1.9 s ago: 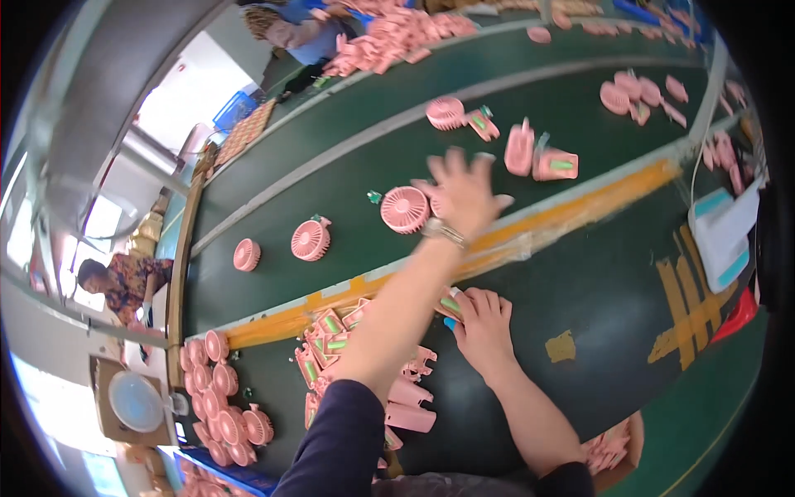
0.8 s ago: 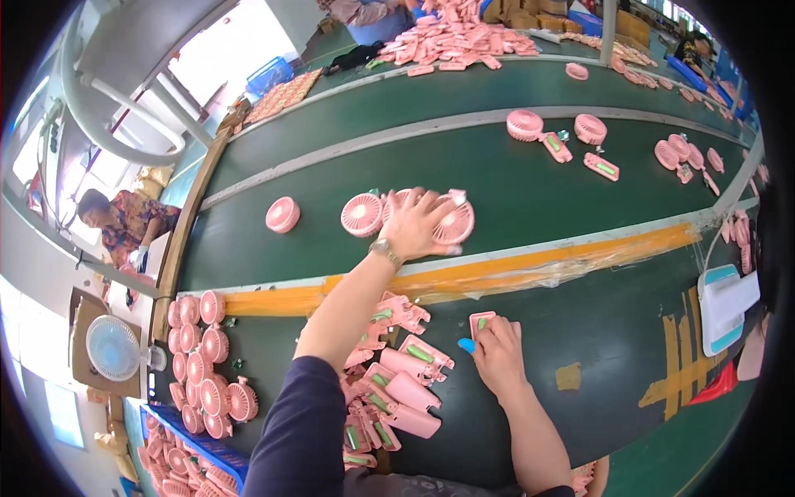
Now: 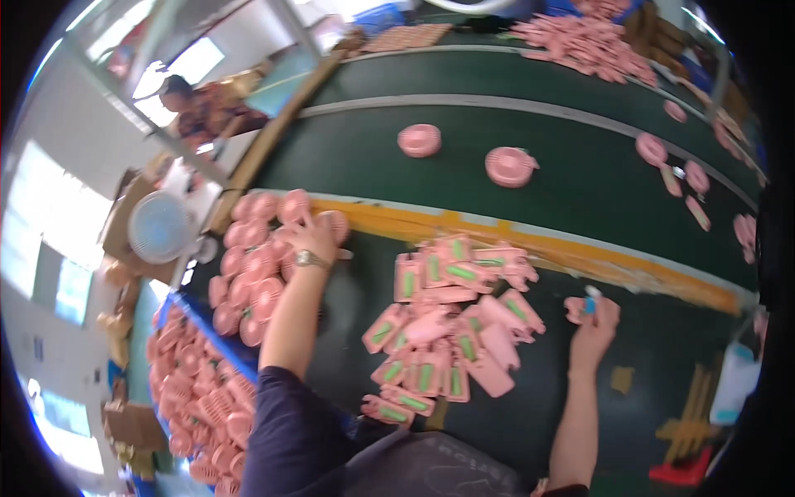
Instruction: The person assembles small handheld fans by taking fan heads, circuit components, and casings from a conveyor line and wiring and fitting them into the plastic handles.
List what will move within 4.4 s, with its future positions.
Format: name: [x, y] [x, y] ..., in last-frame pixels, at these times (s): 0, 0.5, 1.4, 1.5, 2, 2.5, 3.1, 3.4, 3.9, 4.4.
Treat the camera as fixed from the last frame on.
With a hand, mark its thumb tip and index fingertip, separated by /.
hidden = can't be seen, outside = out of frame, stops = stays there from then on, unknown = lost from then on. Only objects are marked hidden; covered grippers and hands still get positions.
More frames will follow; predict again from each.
pink round fan head: [509, 166] [545, 184] hidden hidden hidden hidden hidden [582, 453] [581, 424] [551, 420]
pink handle casing with battery: [584, 309] hidden hidden hidden hidden hidden [547, 455] [538, 469] [532, 451] [510, 457]
left hand: [353, 244]/[332, 208] [536, 197]/[546, 183] [606, 307]/[611, 291] [604, 280]/[614, 263] [599, 388]/[616, 366] [581, 415]/[593, 409] [571, 389]/[591, 377] [574, 433]/[593, 430] [564, 433]/[589, 431] [530, 434]/[542, 440]
right hand: [590, 308]/[591, 293] [560, 294]/[573, 283] [566, 349]/[572, 347] [569, 351]/[573, 349] [586, 402]/[585, 400] [574, 412]/[573, 414] [566, 421]/[573, 420] [563, 468]/[580, 462] [561, 450]/[576, 447] [539, 448]/[547, 450]

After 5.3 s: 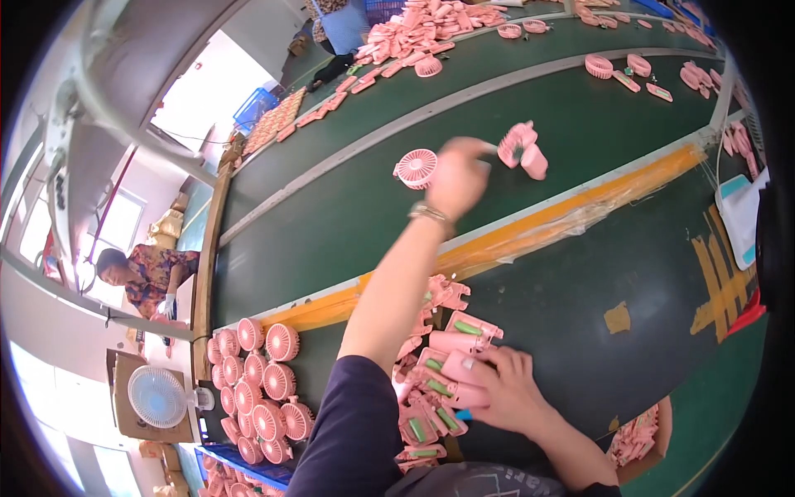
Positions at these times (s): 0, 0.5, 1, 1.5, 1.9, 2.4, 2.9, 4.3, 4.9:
pink round fan head: [282, 342] [282, 342] [282, 342] [282, 342] [282, 342] [282, 342] [282, 342] [282, 342] [423, 340]
pink round fan head: [514, 144] [610, 136] stops
pink round fan head: [417, 169] [496, 226] [527, 348] [527, 362] [574, 379] [561, 408] [557, 415] [431, 144] [431, 144]
pink handle casing with battery: [534, 160] [573, 160] stops
pink handle casing with battery: [465, 369] [490, 370] [600, 345] [584, 331] [552, 408] [536, 426] [529, 434] [474, 140] [474, 140]
pink handle casing with battery: hidden hidden hidden hidden hidden hidden hidden [483, 317] [512, 310]
pink handle casing with battery: hidden hidden hidden hidden hidden hidden hidden [464, 326] [485, 313]
left hand: [480, 167]/[485, 152] [492, 255]/[506, 205] [557, 315]/[540, 290] [557, 335]/[561, 306] [565, 404]/[585, 374] [570, 443]/[591, 405] [559, 450]/[576, 437] [374, 274]/[365, 250] [435, 334]/[449, 289]
right hand: [469, 410]/[473, 367] [489, 385]/[512, 348] [622, 361]/[633, 353] [602, 361]/[604, 345] [600, 414]/[595, 408] [592, 451]/[597, 441] [583, 451]/[591, 451] [490, 340]/[493, 294] [522, 317]/[511, 310]

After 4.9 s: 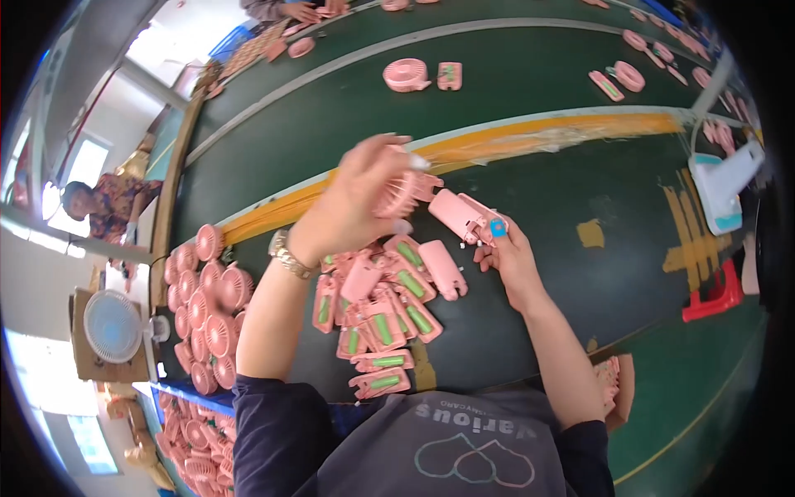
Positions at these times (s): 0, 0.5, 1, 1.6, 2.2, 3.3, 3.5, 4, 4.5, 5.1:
pink round fan head: [395, 193] [501, 267] [489, 266] [497, 277] [495, 267] [510, 297] [511, 294] [519, 311] hidden hidden
pink handle casing with battery: [482, 215] [595, 272] [604, 271] [595, 267] [570, 274] [528, 384] [532, 352] [550, 317] [498, 331] [445, 93]
pink handle casing with battery: [455, 215] [595, 268] [601, 268] [601, 268] [601, 268] [601, 268] [601, 268] [601, 268] [601, 268] [586, 262]
left hand: [404, 222]/[421, 165] [490, 314]/[507, 292] [543, 271]/[552, 257] [526, 243]/[534, 222] [515, 250]/[521, 246] [507, 355]/[526, 376] [524, 326]/[554, 318] [537, 330]/[542, 314] [509, 348]/[513, 344] [434, 90]/[436, 77]
right hand: [493, 221]/[480, 217] [624, 288]/[621, 276] [628, 295]/[637, 276] [611, 298]/[611, 284] [602, 289]/[605, 278] [546, 372]/[546, 359] [557, 362]/[564, 354] [568, 341]/[578, 333] [524, 351]/[538, 346] [575, 274]/[595, 248]

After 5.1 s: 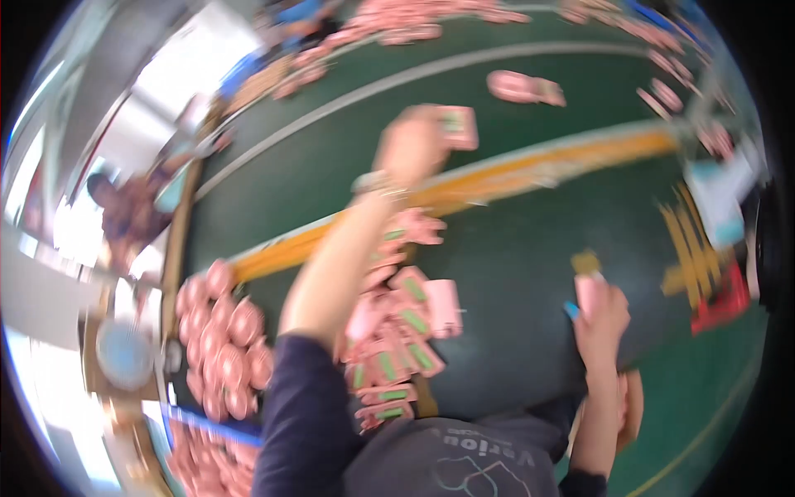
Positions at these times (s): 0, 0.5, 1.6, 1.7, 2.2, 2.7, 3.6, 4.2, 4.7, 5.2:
pink round fan head: [219, 278] [229, 272] [519, 318] [535, 344] [527, 326] [523, 335] [459, 387] [440, 181] [461, 96] [461, 96]
pink handle casing with battery: [455, 127] [498, 117] stops
pink handle casing with battery: [590, 296] [569, 278] [543, 358] [543, 379] [528, 388] [530, 384] [544, 355] [465, 118] [475, 123] [475, 123]
pink handle casing with battery: hidden hidden hidden hidden hidden hidden hidden hidden [441, 224] [570, 304]
pink handle casing with battery: hidden hidden hidden hidden hidden hidden hidden hidden [427, 226] [530, 267]
left hand: [438, 132]/[440, 118] [256, 277]/[246, 273] [514, 328]/[533, 269] [539, 357]/[571, 320] [533, 362]/[553, 351] [524, 360]/[544, 336] [519, 367]/[513, 360] [434, 145]/[430, 137] [268, 268]/[258, 265] [231, 256]/[224, 254]
right hand: [579, 308]/[599, 282] [576, 302]/[567, 275] [561, 342]/[551, 335] [569, 365]/[563, 355] [560, 373]/[567, 363] [555, 377]/[564, 365] [550, 370]/[551, 366] [508, 241]/[516, 226] [444, 211]/[445, 208] [563, 311]/[564, 297]

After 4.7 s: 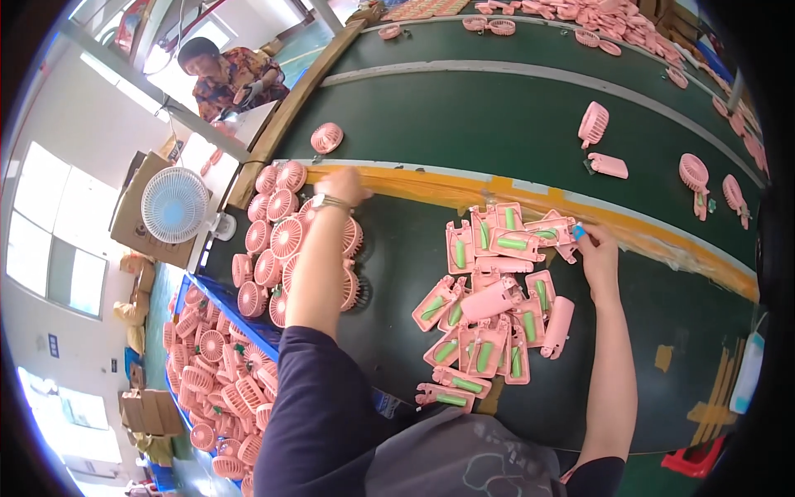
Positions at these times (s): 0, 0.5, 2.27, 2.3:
pink handle casing with battery: [568, 241] [632, 380] [596, 447] [596, 447]
pink handle casing with battery: [549, 232] [622, 327] [663, 357] [663, 357]
left hand: [371, 189]/[361, 180] [339, 159]/[331, 153] [602, 424]/[617, 414] [600, 426]/[615, 415]
right hand: [578, 231]/[577, 228] [623, 382]/[633, 371] [605, 439]/[616, 433] [606, 439]/[617, 434]

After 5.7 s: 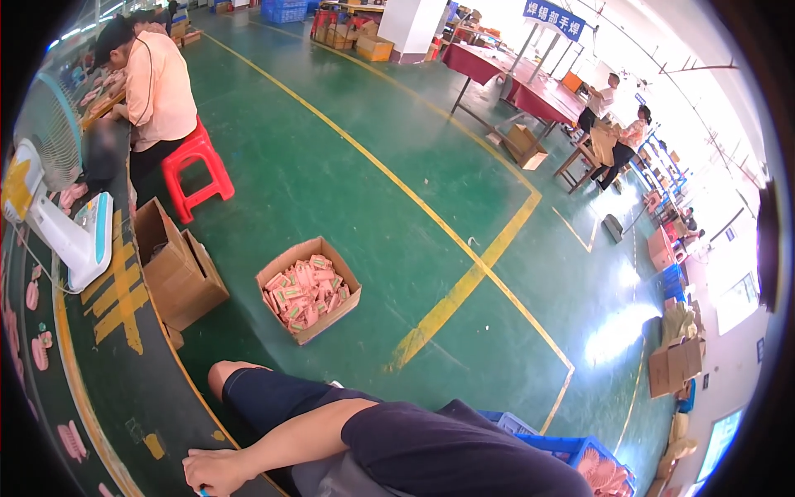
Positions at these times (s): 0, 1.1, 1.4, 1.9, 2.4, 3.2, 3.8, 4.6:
pink round fan head: hidden [211, 496] outside outside hidden hidden hidden hidden
pink handle casing with battery: hidden hidden hidden hidden outside [195, 456] [190, 464] [192, 468]
left hand: outside/[118, 495] outside outside outside unknown
right hand: [200, 494]/[211, 493] [232, 492]/[218, 487] [219, 496]/[206, 496] outside outside [202, 447]/[182, 446] [213, 468]/[201, 472] [207, 481]/[196, 481]

